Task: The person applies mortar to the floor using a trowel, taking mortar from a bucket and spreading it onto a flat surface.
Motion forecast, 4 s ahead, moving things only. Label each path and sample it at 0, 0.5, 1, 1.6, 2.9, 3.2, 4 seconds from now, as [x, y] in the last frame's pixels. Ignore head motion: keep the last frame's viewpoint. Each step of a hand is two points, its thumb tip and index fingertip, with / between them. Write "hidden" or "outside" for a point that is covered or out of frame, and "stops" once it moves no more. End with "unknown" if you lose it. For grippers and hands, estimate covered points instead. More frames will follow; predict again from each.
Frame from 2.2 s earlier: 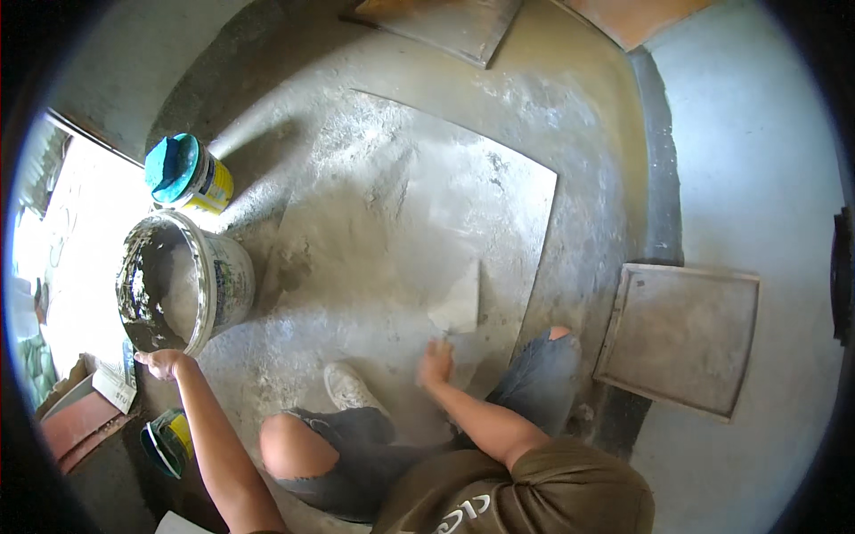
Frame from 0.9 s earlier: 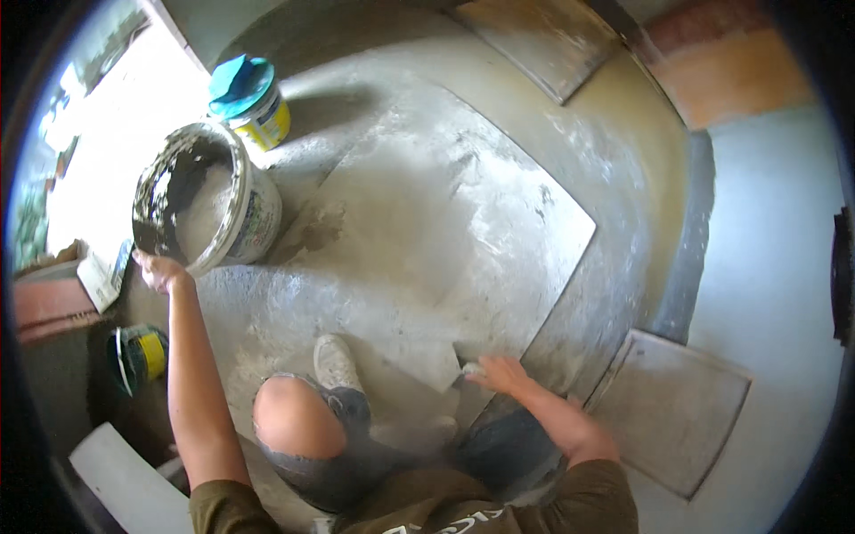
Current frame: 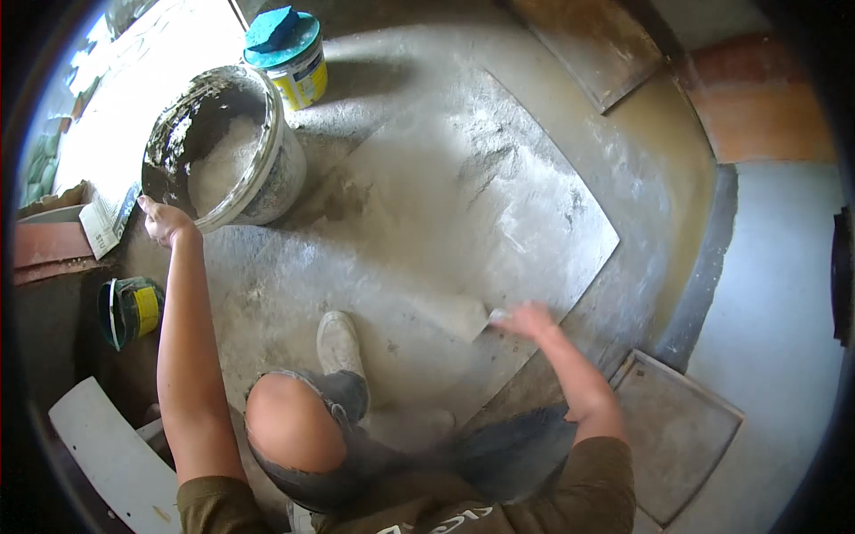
pointed metal trowel: [458, 316] [478, 287] [477, 272] [476, 233] [497, 172] [477, 195] [337, 68]
large white mortar bucket: [222, 151] [224, 150] [236, 145] [228, 159] [225, 156] [223, 150] [250, 142]
left hand: [142, 193]/[159, 208] [141, 194]/[159, 208] [151, 187]/[169, 203] [156, 210]/[163, 212] [156, 215]/[162, 245] [164, 201]/[165, 231] [161, 229]/[173, 228]
right hand: [492, 331]/[507, 315] [506, 297]/[524, 292] [501, 284]/[516, 287] [519, 277]/[535, 279] [513, 189]/[521, 186] [502, 213]/[512, 216] [368, 77]/[417, 100]

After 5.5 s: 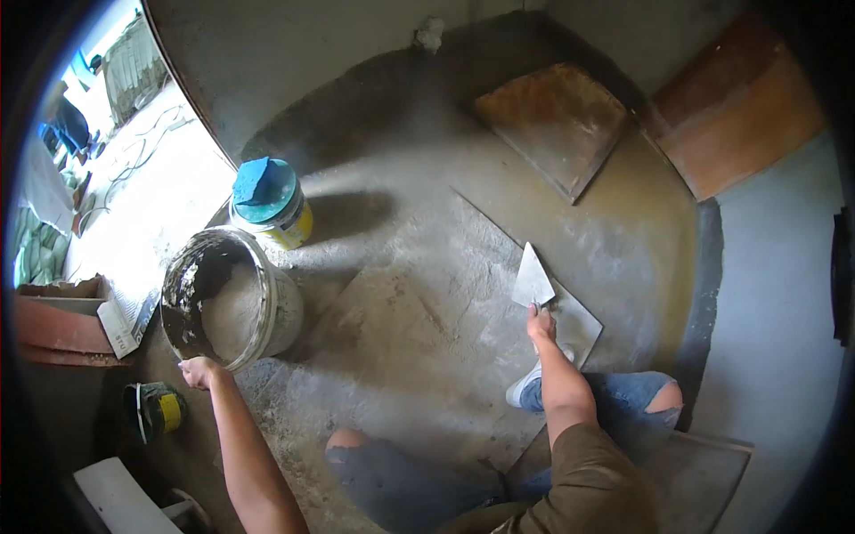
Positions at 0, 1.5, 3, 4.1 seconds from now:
pointed metal trowel: [532, 283] [459, 317] [232, 314] [435, 286]
right hand: [526, 303]/[535, 312] [478, 338]/[488, 333] [279, 333]/[284, 298] [451, 312]/[461, 315]

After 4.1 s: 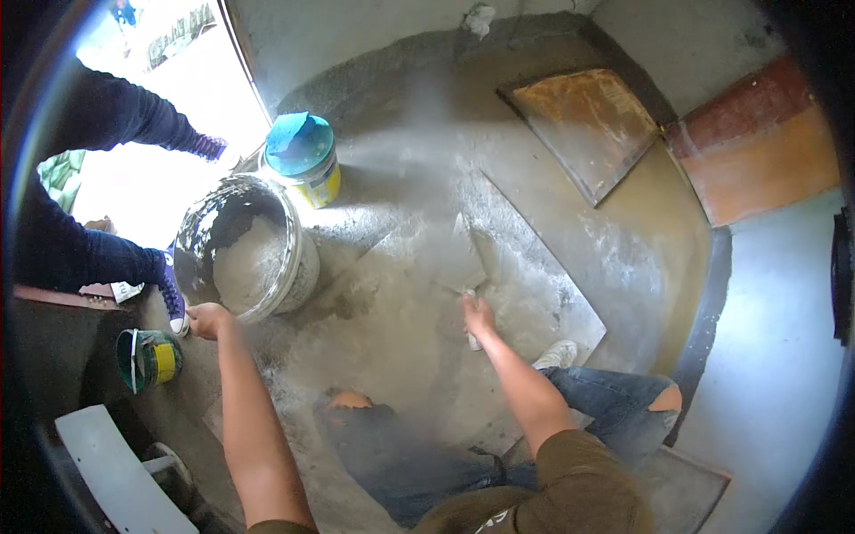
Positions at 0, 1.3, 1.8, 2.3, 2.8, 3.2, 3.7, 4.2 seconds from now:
pointed metal trowel: [461, 264] [236, 260] [389, 296] [427, 269] [436, 231] [241, 235] [258, 250] [432, 371]
right hand: [473, 292]/[481, 297] [298, 292]/[295, 266] [400, 340]/[414, 333] [424, 297]/[428, 305] [444, 269]/[458, 277] [291, 267]/[303, 283] [300, 274]/[294, 307] [458, 396]/[469, 391]

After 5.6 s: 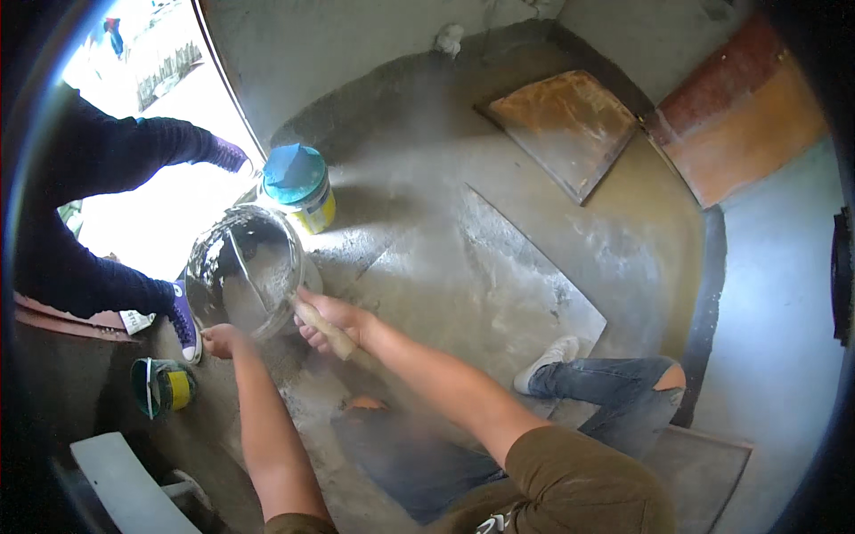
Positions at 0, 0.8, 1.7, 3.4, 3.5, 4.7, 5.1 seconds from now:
pointed metal trowel: [263, 279] [490, 222] [410, 301] [460, 317] [477, 304] [473, 219] [433, 229]
large white mortar bucket: [251, 274] [242, 287] [253, 275] [252, 274] [247, 277] [248, 283] [236, 286]
left hand: [203, 331]/[208, 331] [191, 342]/[200, 347] [200, 333]/[205, 334] [199, 334]/[208, 333] [196, 338]/[203, 339] [192, 339]/[200, 343] [183, 346]/[190, 347]
right hand: [302, 286]/[302, 320] [509, 238]/[523, 245] [445, 312]/[452, 327] [449, 361]/[461, 351] [467, 341]/[482, 339] [493, 249]/[494, 242] [469, 253]/[467, 246]

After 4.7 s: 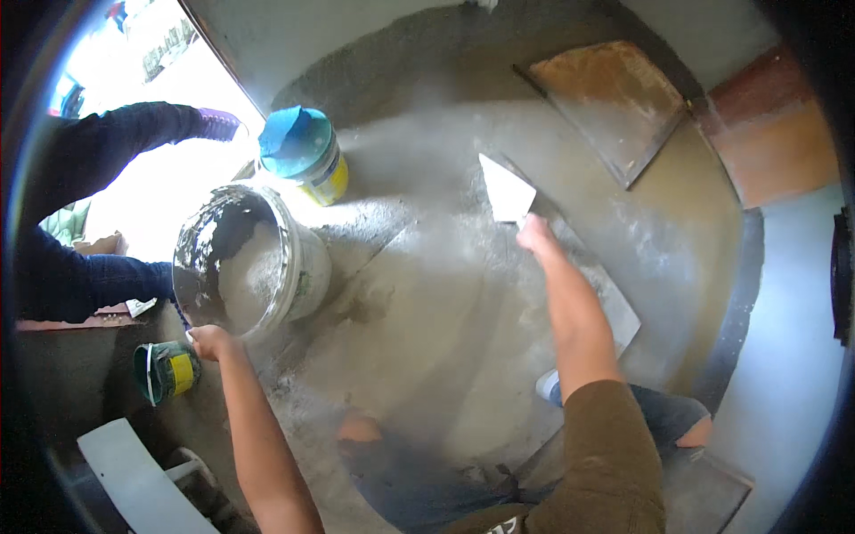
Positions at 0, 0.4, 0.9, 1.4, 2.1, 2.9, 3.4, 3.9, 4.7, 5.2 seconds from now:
pointed metal trowel: [508, 195] [461, 204] [474, 270] [537, 342] [461, 283] [285, 193] [339, 179] [489, 233] [412, 316] [244, 244]
left hand: [188, 329]/[199, 331] [181, 334]/[190, 333] [188, 326]/[193, 326] [188, 327]/[199, 329] [196, 322]/[206, 320] [196, 324]/[207, 319] [196, 327]/[206, 322] [195, 329]/[205, 324] [195, 325]/[206, 322] [197, 320]/[207, 316]
right hand: [529, 232]/[531, 223] [501, 235]/[499, 226] [509, 288]/[501, 281] [516, 376]/[528, 380] [445, 323]/[454, 329] [334, 279]/[345, 252] [392, 267]/[394, 235] [515, 275]/[520, 272] [461, 357]/[472, 346] [316, 261]/[311, 246]

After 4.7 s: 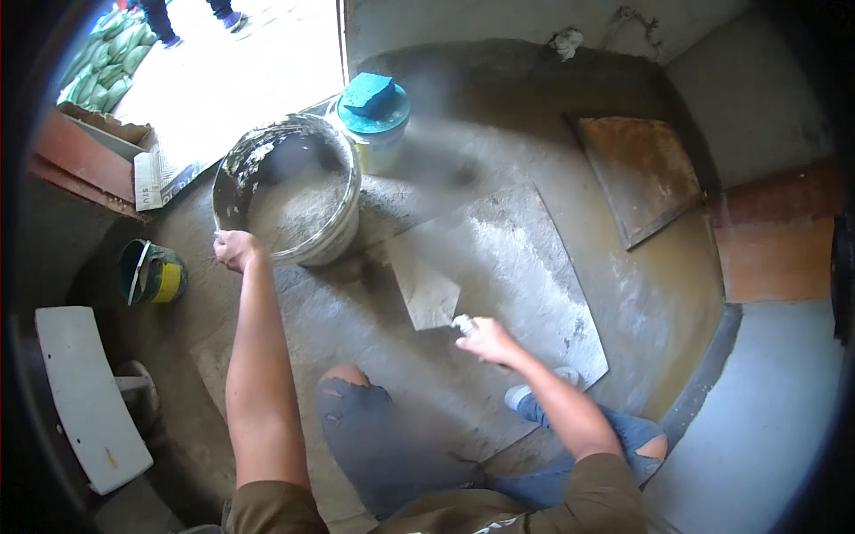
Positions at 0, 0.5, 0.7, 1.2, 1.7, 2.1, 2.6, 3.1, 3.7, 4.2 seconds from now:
pointed metal trowel: [427, 292] [323, 168] [319, 184] [405, 383] [443, 252] [467, 150] [320, 195] [550, 312] [326, 369] [438, 294]
left hand: [216, 231]/[224, 234] [220, 227]/[228, 228] [215, 233]/[224, 234] [217, 233]/[225, 235] [218, 233]/[226, 236] [218, 232]/[226, 233] [222, 229]/[228, 233] [217, 229]/[225, 232] [225, 222]/[233, 226] [243, 213]/[245, 215]
right hand: [461, 340]/[471, 335] [383, 208]/[383, 193] [378, 230]/[374, 214] [423, 403]/[435, 405] [450, 276]/[465, 281] [494, 194]/[515, 198] [348, 223]/[338, 260] [536, 331]/[537, 340] [347, 383]/[358, 375] [488, 326]/[500, 327]

